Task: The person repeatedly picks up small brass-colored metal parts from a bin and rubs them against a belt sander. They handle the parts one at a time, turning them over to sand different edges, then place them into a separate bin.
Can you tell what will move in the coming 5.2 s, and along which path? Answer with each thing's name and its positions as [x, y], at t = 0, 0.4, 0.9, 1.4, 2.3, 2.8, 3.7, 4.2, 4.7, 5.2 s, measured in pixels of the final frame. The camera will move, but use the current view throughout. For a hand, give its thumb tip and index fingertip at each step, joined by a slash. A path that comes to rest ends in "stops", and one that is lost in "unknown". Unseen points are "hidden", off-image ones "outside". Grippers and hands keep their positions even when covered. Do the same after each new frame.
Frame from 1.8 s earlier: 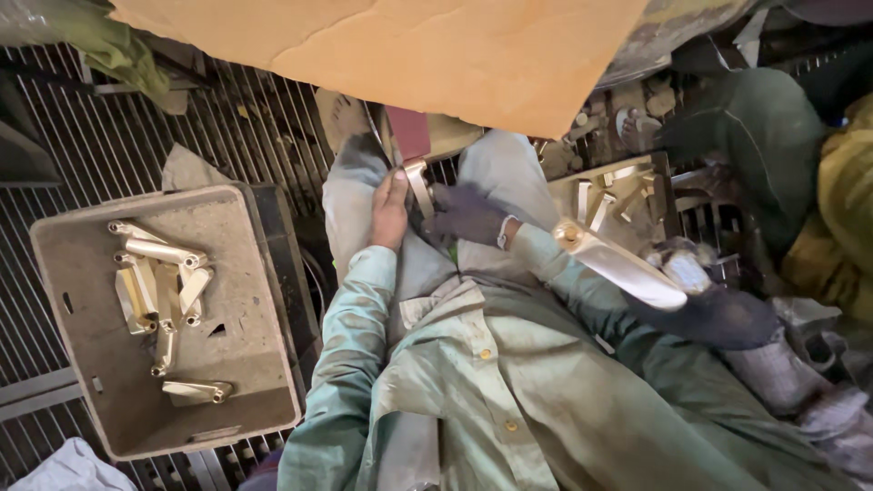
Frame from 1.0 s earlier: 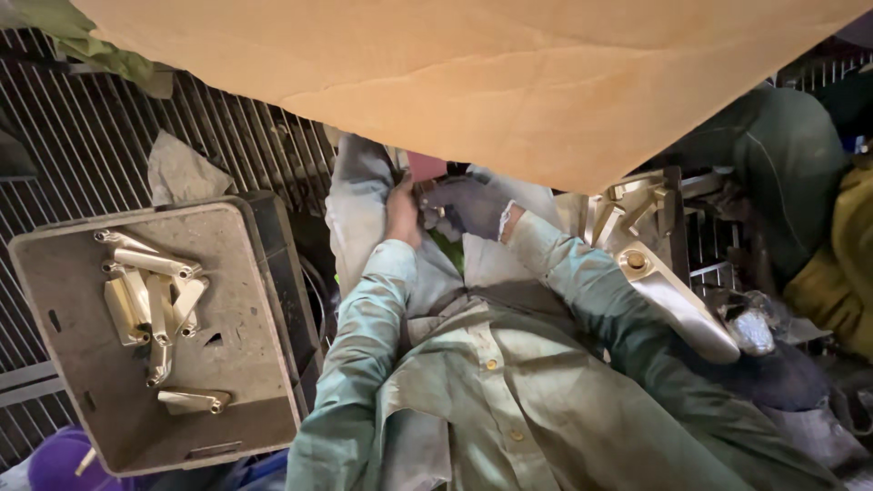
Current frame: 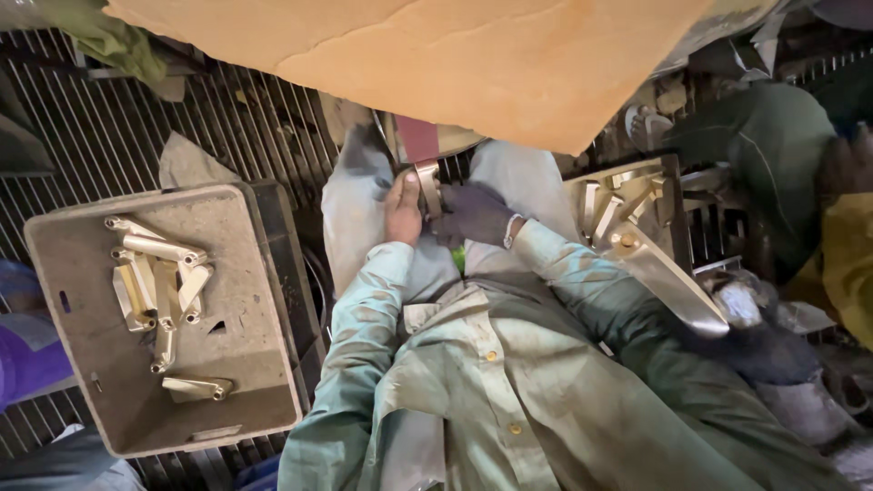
brass lever handle: [431, 191] [431, 191] [429, 188] [432, 209] [434, 198] [430, 190] stops
left hand: [410, 175]/[424, 171] [411, 164]/[427, 163] [409, 170]/[427, 165] [428, 207]/[414, 195] [415, 192]/[423, 174] [413, 178]/[425, 174] [416, 157]/[428, 158] [420, 175]/[419, 162] [413, 181]/[417, 169] [417, 169]/[429, 169]
right hand: [432, 226]/[427, 212] [433, 204]/[429, 205] [437, 223]/[436, 224] [443, 244]/[452, 220] [438, 235]/[438, 206] [431, 227]/[431, 218] [432, 198]/[425, 197] [431, 224]/[436, 203] [434, 229]/[435, 204] [432, 198]/[427, 203]

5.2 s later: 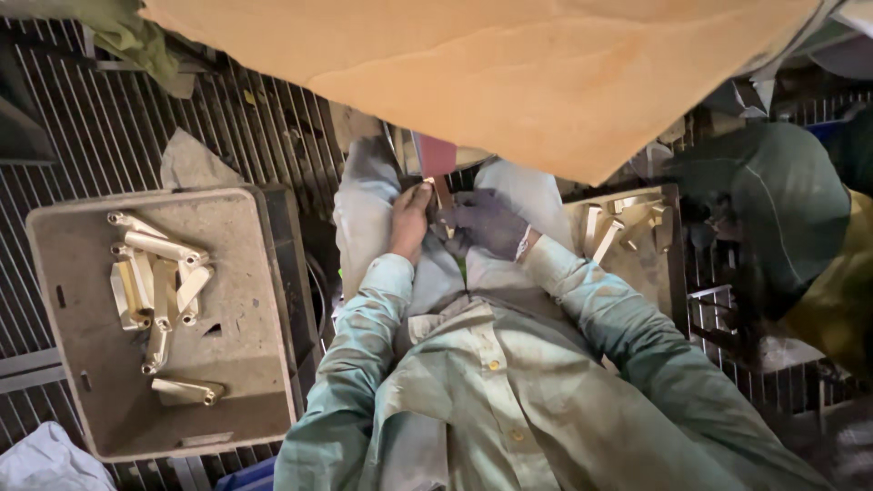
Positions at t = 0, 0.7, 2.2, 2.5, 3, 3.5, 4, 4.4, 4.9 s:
brass lever handle: [442, 205] [443, 207] [468, 204] [465, 190] [457, 174] [453, 171] [448, 177] [469, 200] [490, 247]
left hand: [427, 183]/[438, 184] [431, 179]/[436, 174] [432, 191]/[444, 180] [431, 185]/[440, 179] [432, 181]/[444, 178] [432, 180]/[448, 178] [432, 186]/[449, 186] [418, 208]/[437, 214] [421, 232]/[438, 215]
right hand: [444, 214]/[437, 218] [445, 232]/[449, 231] [478, 217]/[476, 190] [470, 206]/[473, 174] [468, 176]/[462, 168] [458, 136]/[460, 117] [452, 165]/[444, 148] [478, 203]/[475, 195] [491, 262]/[489, 235]

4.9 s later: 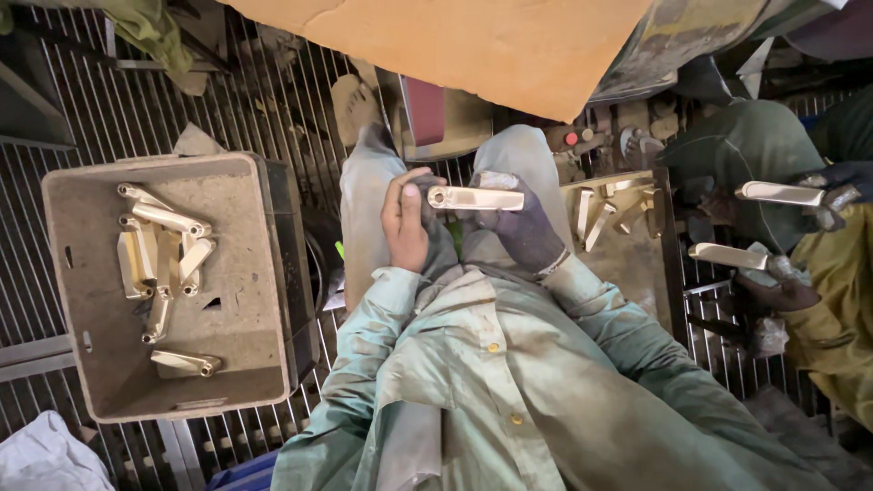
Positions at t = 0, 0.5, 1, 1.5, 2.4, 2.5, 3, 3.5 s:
brass lever handle: [476, 199] [478, 197] [463, 175] [459, 162] [469, 148] [479, 169] [496, 186] hidden
left hand: [411, 185]/[427, 171] [424, 189]/[429, 177] [426, 167]/[435, 162] [424, 157]/[436, 156] [422, 168]/[437, 163] [421, 180]/[434, 171] [431, 198]/[441, 183] [427, 188]/[438, 185]
right hand: [477, 211]/[475, 188] [482, 211]/[486, 182] [463, 189]/[471, 157] [458, 170]/[465, 140] [479, 143]/[478, 118] [488, 179]/[483, 154] [508, 199]/[493, 175] [617, 181]/[601, 179]

